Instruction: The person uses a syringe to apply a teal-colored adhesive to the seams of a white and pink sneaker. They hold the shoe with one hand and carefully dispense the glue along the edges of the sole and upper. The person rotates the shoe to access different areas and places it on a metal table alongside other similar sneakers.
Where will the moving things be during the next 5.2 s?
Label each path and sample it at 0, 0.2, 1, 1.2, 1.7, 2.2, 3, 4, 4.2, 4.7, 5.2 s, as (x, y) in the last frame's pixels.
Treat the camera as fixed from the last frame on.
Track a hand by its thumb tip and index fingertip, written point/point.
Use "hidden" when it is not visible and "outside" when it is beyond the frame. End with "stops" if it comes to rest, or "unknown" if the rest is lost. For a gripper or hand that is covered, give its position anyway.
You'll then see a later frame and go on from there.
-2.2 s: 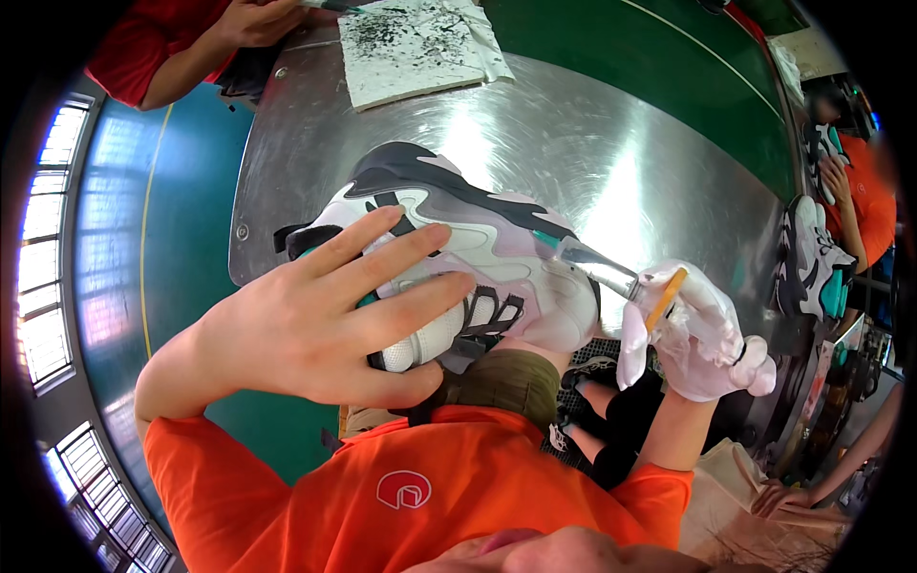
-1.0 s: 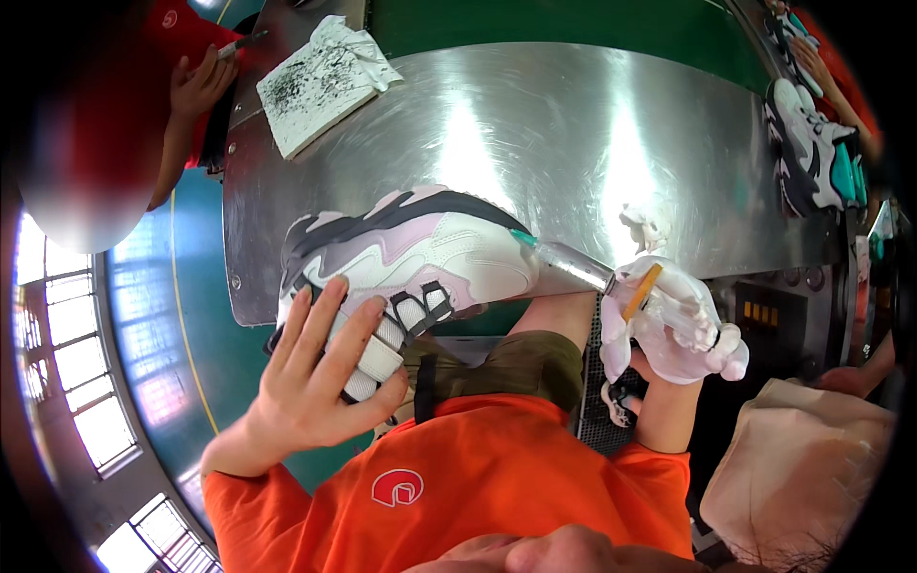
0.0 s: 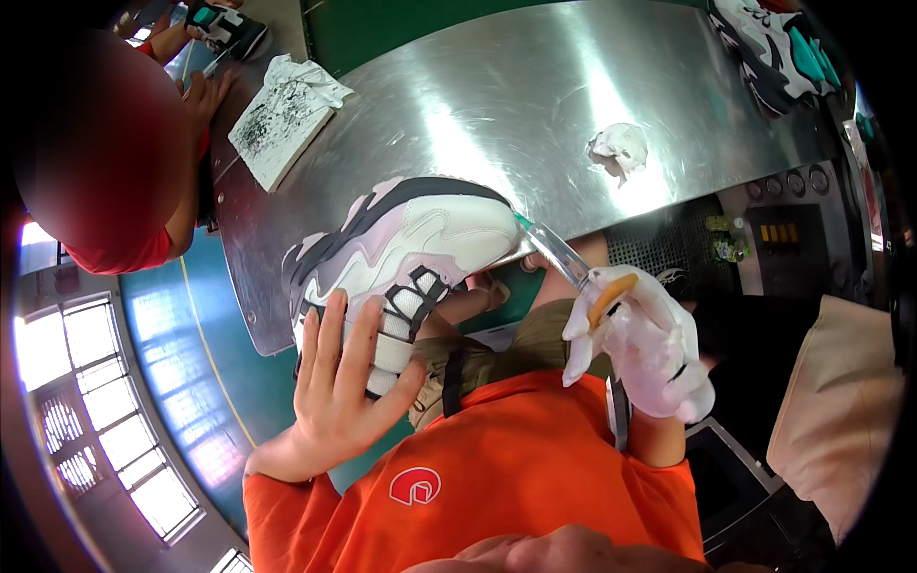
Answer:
syringe with teal tip: (570, 266) (563, 264) (525, 263) (520, 267) (570, 201) (357, 103) (412, 89) (639, 146) (612, 255) (641, 215) (598, 201)
white and pink sneaker: (398, 269) (398, 258) (402, 194) (393, 196) (351, 221) (406, 206) (420, 194) outside stops
white and pink sneaker: (759, 50) (759, 50) (759, 50) (759, 50) (759, 50) (759, 50) (759, 50) (759, 50) (764, 45) (452, 137) (395, 266)
left hand: (395, 361)/(407, 353) (382, 358)/(396, 344) (336, 281)/(315, 241) (289, 290)/(327, 206) (476, 166)/(472, 127) (279, 149)/(308, 104) (294, 124)/(326, 101) outside (736, 2)/outside (361, 242)/(422, 207) (343, 366)/(341, 349)
right hand: (668, 368)/(582, 269) (620, 404)/(572, 281) (532, 390)/(518, 292) (528, 393)/(515, 299) (716, 380)/(615, 235) (555, 109)/(416, 81) (706, 171)/(486, 83) (576, 241)/(635, 160) (568, 285)/(597, 181) (626, 323)/(638, 203) (775, 255)/(631, 194)

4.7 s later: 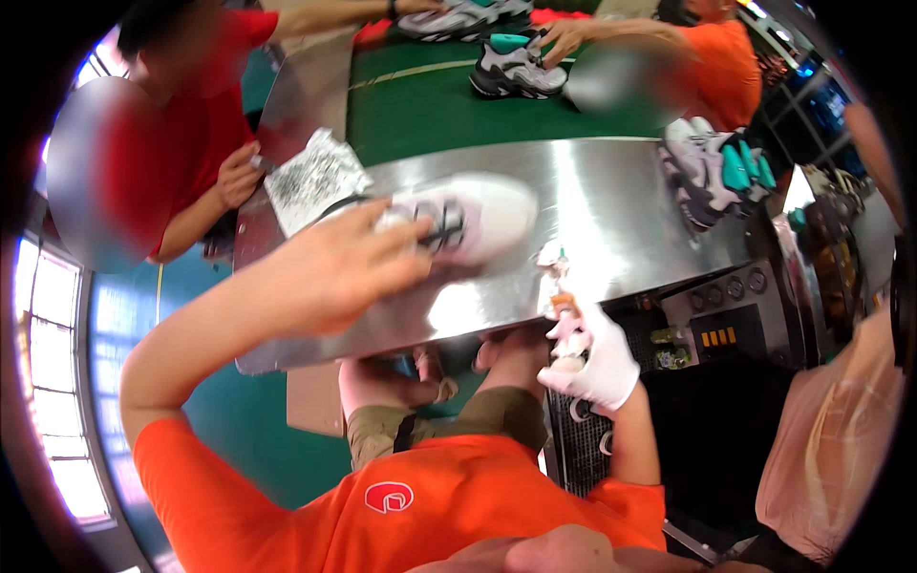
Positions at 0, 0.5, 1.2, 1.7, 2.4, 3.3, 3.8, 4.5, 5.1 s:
syringe with teal tip: (562, 298) (520, 276) (500, 280) (519, 294) (513, 316) (477, 315) (471, 294) (372, 168) (339, 216)
white and pink sneaker: (437, 226) (370, 312) (372, 320) (368, 335) (366, 329) (368, 276) (374, 263) (325, 265) (314, 285)
left hand: (364, 282)/(412, 264) (326, 371)/(332, 352) (329, 375)/(331, 355) (356, 403)/(351, 378) (345, 397)/(353, 373) (314, 303)/(322, 244) (413, 218)/(416, 204) (257, 166)/(298, 143) (225, 223)/(260, 215)
right hand: (545, 378)/(561, 291) (624, 292)/(544, 273) (606, 278)/(531, 276) (643, 340)/(535, 296) (570, 428)/(520, 332) (490, 414)/(476, 330) (486, 423)/(475, 327) (494, 217)/(436, 181) (396, 230)/(360, 222)

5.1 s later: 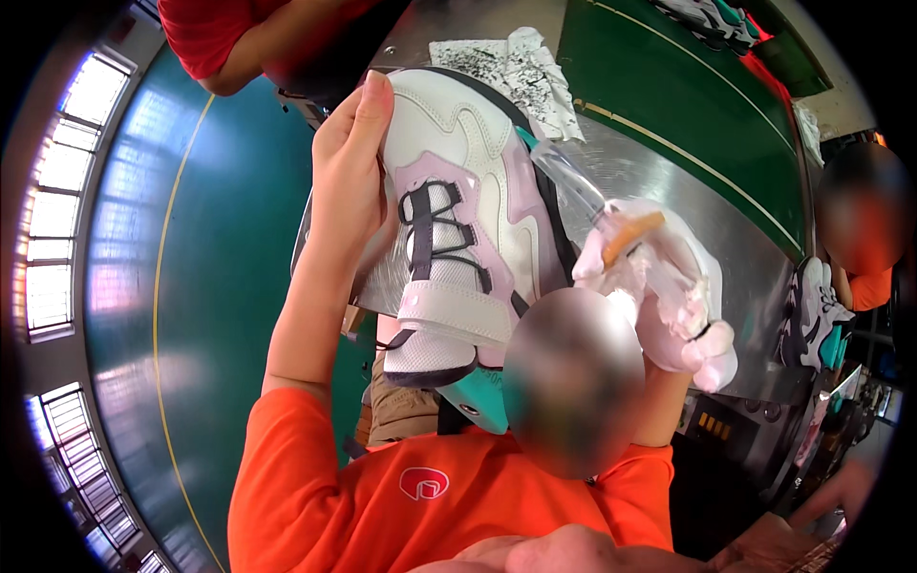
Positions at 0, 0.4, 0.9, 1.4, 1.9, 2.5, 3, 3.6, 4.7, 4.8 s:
syringe with teal tip: (582, 192) (587, 234) (654, 266) (683, 346) (696, 328) (719, 368) (682, 385) (650, 345) stops
white and pink sneaker: (466, 236) (468, 244) (480, 245) (761, 120) (806, 188) (806, 188) (806, 188) hidden hidden hidden
white and pink sneaker: (810, 315) (810, 315) (810, 315) (810, 315) (810, 315) (817, 244) (489, 302) (491, 301) (498, 305) (499, 305)
left hand: (367, 79)/(422, 92) (369, 85)/(417, 96) (390, 71)/(421, 91) (775, 34)/(739, 20) (840, 282)/(826, 234) (826, 206)/(843, 174) (388, 381)/(412, 396) (427, 393)/(421, 388) (432, 398)/(428, 394) (433, 396)/(428, 392)
right hand: (680, 305)/(585, 207) (679, 366)/(606, 246) (703, 358)/(658, 272) (591, 378)/(671, 350) (627, 369)/(692, 333) (631, 413)/(707, 365) (646, 436)/(680, 376) (759, 456)/(668, 341) (758, 457)/(668, 345) (760, 462)/(666, 349)

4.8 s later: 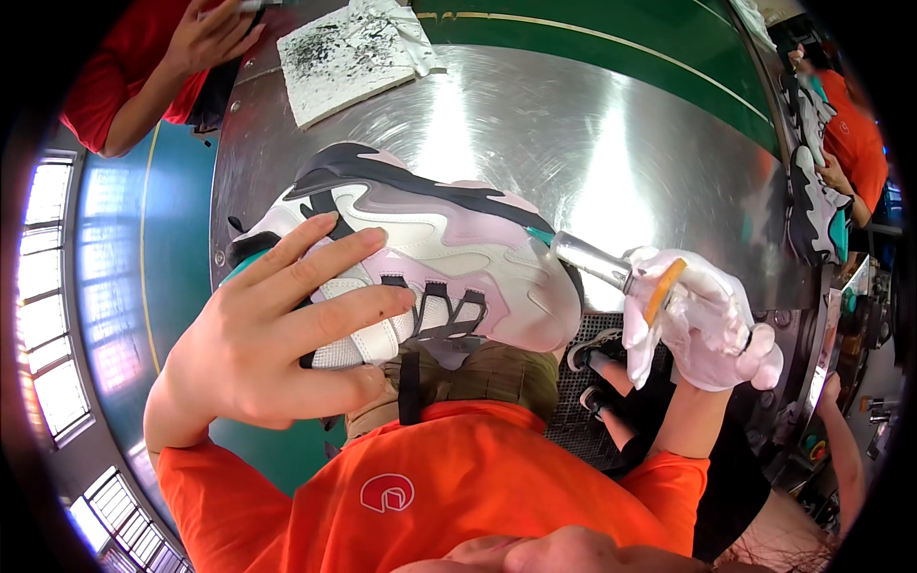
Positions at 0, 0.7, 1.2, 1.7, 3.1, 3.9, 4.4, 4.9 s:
syringe with teal tip: (602, 266) (630, 304) (625, 329) (615, 332) (553, 308) (555, 123) (492, 135) (725, 148)
white and pink sneaker: (420, 258) (420, 272) (409, 289) (407, 275) (469, 224) (432, 236) (415, 215) (459, 176)
left hand: (352, 373)/(340, 370) (357, 395)/(365, 383) (389, 426)/(389, 417) (377, 395)/(387, 391) (529, 173)/(529, 146) (307, 90)/(364, 20) (306, 93)/(331, 62) (340, 43)/(354, 48)
right hand: (782, 387)/(629, 261) (750, 406)/(655, 301) (722, 442)/(641, 336) (681, 434)/(616, 327) (523, 441)/(547, 337) (821, 443)/(608, 88) (651, 238)/(528, 139) (748, 322)/(723, 162)

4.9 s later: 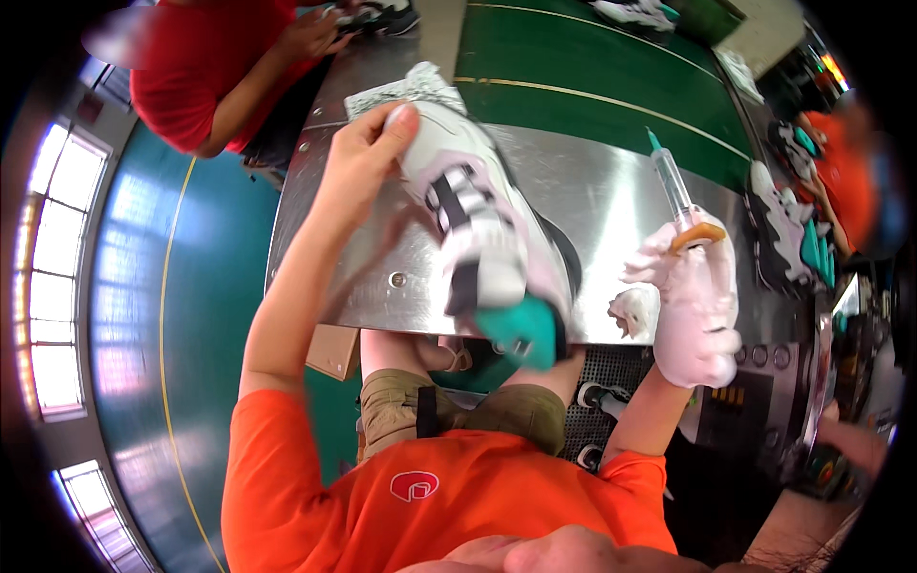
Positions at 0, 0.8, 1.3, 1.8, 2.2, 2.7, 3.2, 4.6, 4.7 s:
syringe with teal tip: (676, 198) (655, 292) (586, 269) (570, 262) (593, 288) (650, 287) (651, 287) (648, 333) (649, 329)
white and pink sneaker: (487, 229) (490, 220) (493, 225) (499, 231) (504, 222) (571, 171) (700, 126) stops
white and pink sneaker: (781, 232) (781, 232) (781, 232) (781, 232) (781, 232) (781, 232) (781, 232) (638, 196) (539, 289)
left hand: (407, 116)/(412, 119) (503, 185)/(485, 162) (515, 196)/(490, 171) (535, 213)/(491, 172) (533, 206)/(491, 172) (592, 140)/(552, 116) (724, 125)/(696, 87) (544, 199)/(607, 158) (424, 274)/(501, 250)
right hand: (701, 320)/(682, 210) (556, 357)/(646, 293) (515, 337)/(535, 279) (505, 328)/(523, 276) (522, 354)/(543, 318) (561, 340)/(614, 297) (592, 342)/(638, 292) (602, 397)/(643, 322) (609, 392)/(651, 319)

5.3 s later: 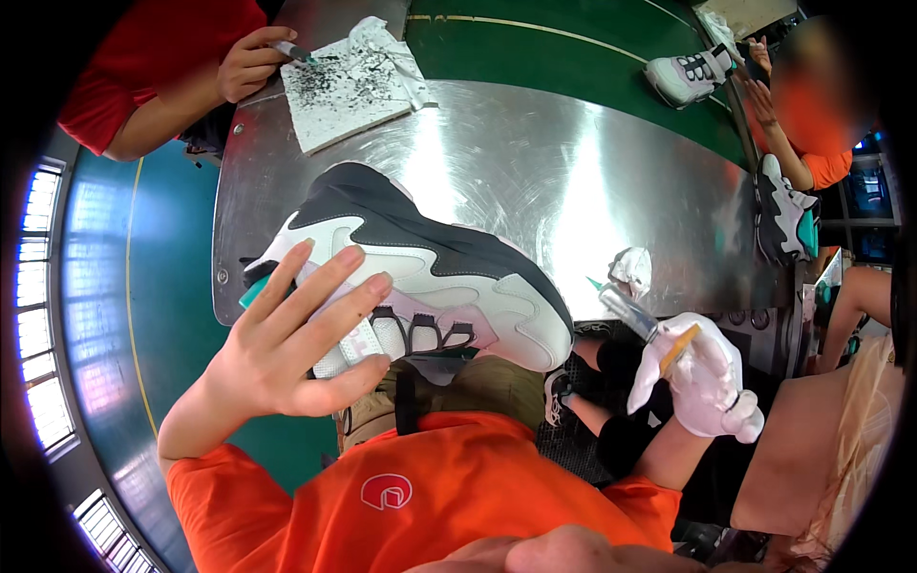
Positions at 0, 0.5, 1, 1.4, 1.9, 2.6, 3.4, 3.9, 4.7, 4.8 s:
syringe with teal tip: (638, 318) (596, 323) (606, 341) (611, 345) (605, 364) (589, 363) (551, 323) (540, 323) (602, 176) (517, 128)
white and pink sneaker: (415, 279) (410, 279) (418, 294) (412, 313) (409, 312) (429, 299) (464, 237) (502, 241) (428, 309) (397, 286)
left hand: (365, 347)/(371, 354) (366, 346)/(374, 350) (366, 361)/(377, 360) (387, 395)/(388, 386) (382, 393)/(384, 391) (372, 380)/(388, 364) (388, 280)/(425, 188) (555, 212)/(519, 163) (327, 122)/(385, 37) (286, 103)/(342, 40)
right hand: (728, 422)/(653, 315) (695, 395)/(616, 318) (713, 429)/(624, 347) (681, 398)/(629, 346) (669, 445)/(611, 366) (584, 513)/(591, 388) (530, 440)/(551, 350) (518, 440)/(541, 353) (786, 428)/(592, 153) (763, 378)/(539, 114)

